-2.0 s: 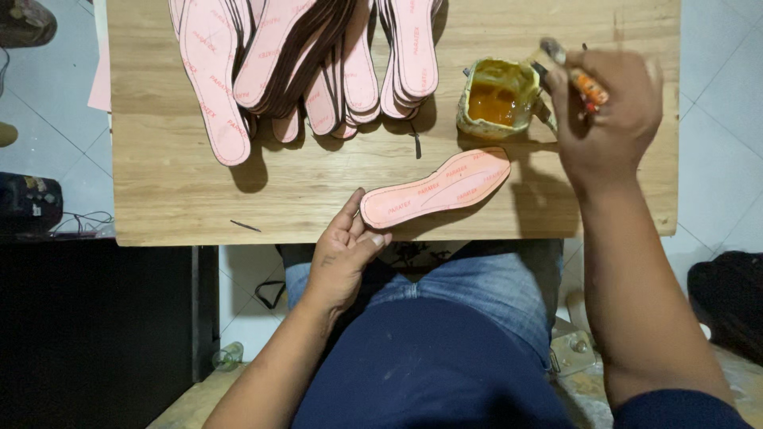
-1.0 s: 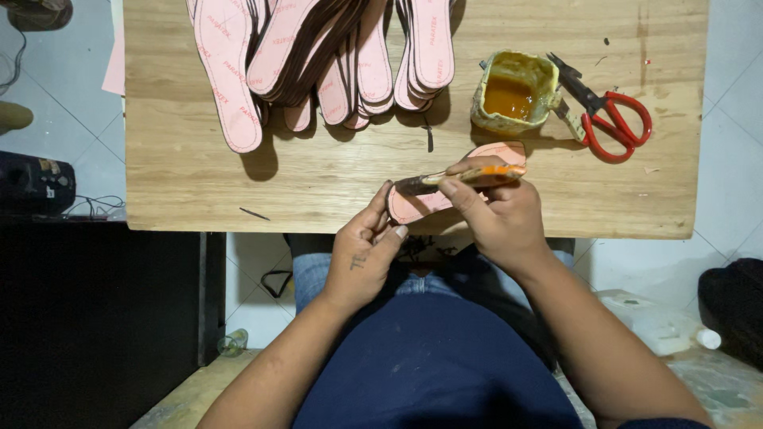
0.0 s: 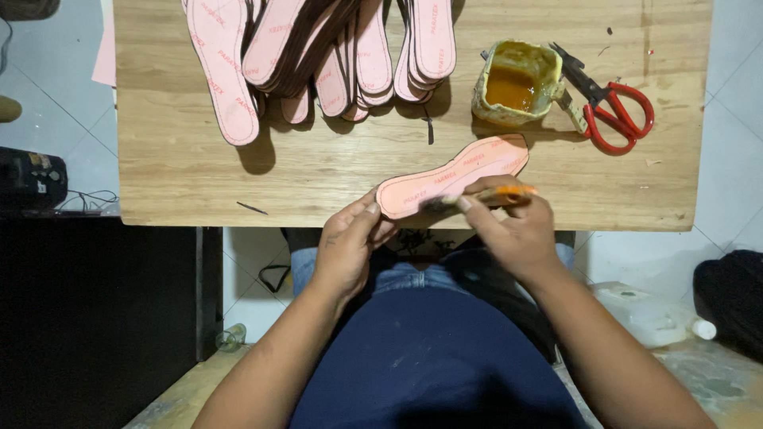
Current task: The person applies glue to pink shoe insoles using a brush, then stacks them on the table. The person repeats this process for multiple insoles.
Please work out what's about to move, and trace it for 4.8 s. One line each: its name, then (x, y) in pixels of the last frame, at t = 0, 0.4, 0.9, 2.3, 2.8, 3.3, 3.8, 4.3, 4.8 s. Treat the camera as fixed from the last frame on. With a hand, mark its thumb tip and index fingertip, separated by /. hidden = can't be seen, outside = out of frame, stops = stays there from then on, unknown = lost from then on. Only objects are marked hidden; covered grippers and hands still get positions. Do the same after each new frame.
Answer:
orange-handled glue brush: (477, 199) (453, 252) (456, 229) (566, 170) (537, 180) (461, 205) (569, 156) (565, 176) (615, 195)
single pink insole: (453, 178) (456, 179) (460, 181) (451, 188) (451, 188) (453, 186) (449, 190) (444, 198) (431, 156)
left hand: (377, 205)/(396, 186) (381, 205)/(399, 190) (386, 213)/(401, 197) (375, 222)/(388, 214) (374, 224)/(389, 215) (378, 222)/(393, 214) (373, 226)/(387, 217) (366, 232)/(376, 217) (322, 202)/(329, 174)
right hand: (462, 210)/(463, 200) (444, 255)/(447, 240) (449, 232)/(458, 219) (549, 173)/(556, 164) (514, 177)/(516, 177) (441, 209)/(445, 203) (550, 153)/(556, 149) (567, 171)/(569, 170) (628, 190)/(617, 190)

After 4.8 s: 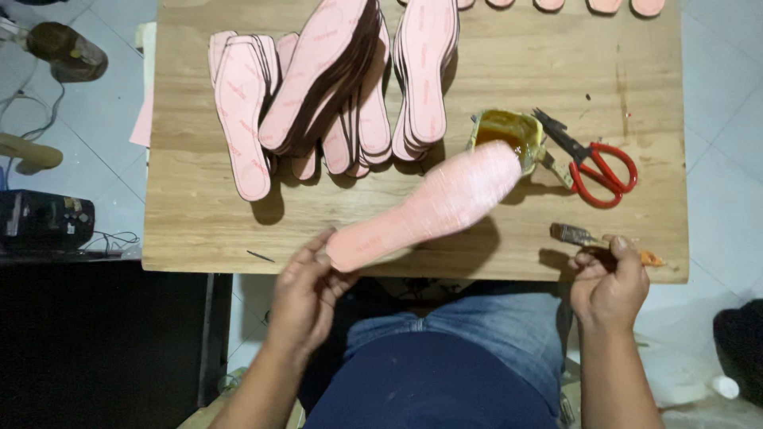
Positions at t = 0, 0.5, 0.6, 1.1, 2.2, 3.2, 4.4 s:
orange-handled glue brush: (608, 245) (592, 255) (595, 263) (593, 268) (579, 253) (549, 250) (575, 259)
single pink insole: (427, 210) outside outside outside hidden hidden hidden
left hand: (325, 252)/(333, 226) outside outside outside (306, 269)/(320, 259) (278, 150)/(296, 147) (305, 172)/(311, 153)
right hand: (620, 242)/(609, 241) (606, 252)/(593, 248) (606, 259)/(593, 255) (602, 266)/(592, 262) (603, 248)/(579, 245) (572, 249)/(550, 243) (596, 258)/(577, 251)

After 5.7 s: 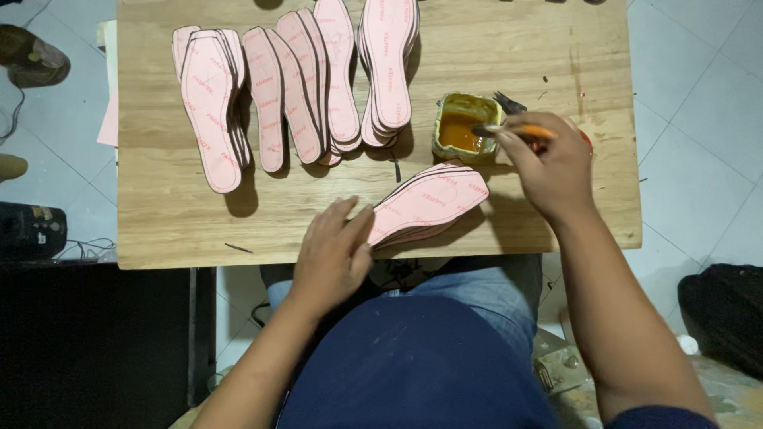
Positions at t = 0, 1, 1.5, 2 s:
orange-handled glue brush: (515, 131) (525, 173) (536, 171) (532, 207)
left hand: (370, 249)/(365, 205) (381, 249)/(380, 210) stops
right hand: (506, 139)/(514, 126) (527, 165)/(531, 167) (524, 166)/(532, 167) (528, 201)/(535, 201)

